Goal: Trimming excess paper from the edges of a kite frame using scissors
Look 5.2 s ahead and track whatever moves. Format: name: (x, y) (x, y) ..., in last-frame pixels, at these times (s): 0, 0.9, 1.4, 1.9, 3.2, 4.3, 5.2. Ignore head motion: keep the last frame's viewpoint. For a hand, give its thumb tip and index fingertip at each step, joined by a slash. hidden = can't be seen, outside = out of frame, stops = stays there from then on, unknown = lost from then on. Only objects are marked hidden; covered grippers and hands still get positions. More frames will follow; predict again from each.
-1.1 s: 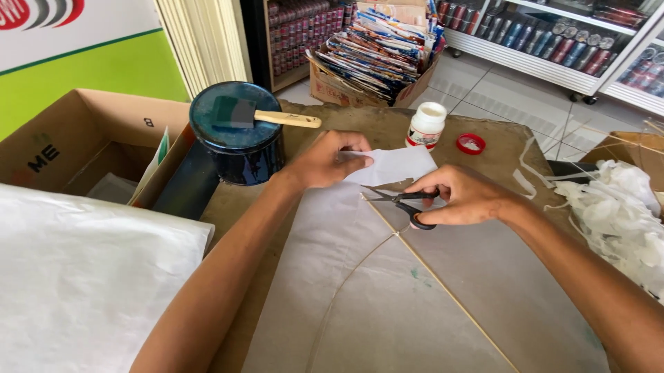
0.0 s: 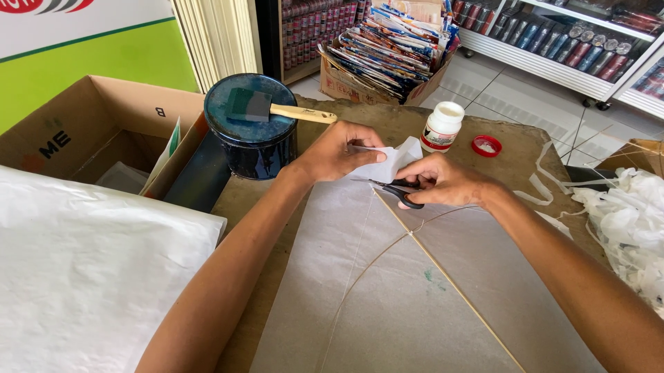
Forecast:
black-handled scissors: (395, 191) (390, 188) (385, 186) (379, 186) (377, 180) (368, 180) (432, 196)
strip of white kite paper: (390, 163) (381, 164) (379, 164) (378, 163) (384, 156) (389, 157) (423, 135)
left hand: (387, 158)/(389, 154) (387, 159)/(387, 155) (385, 158)/(386, 155) (387, 158)/(387, 154) (371, 150)/(378, 147) (375, 152)/(381, 149) (399, 159)/(388, 146)
right hand: (405, 205)/(387, 183) (399, 197)/(387, 190) (391, 194)/(392, 190) (384, 192)/(386, 189) (384, 197)/(377, 175) (362, 198)/(371, 161) (446, 215)/(429, 190)

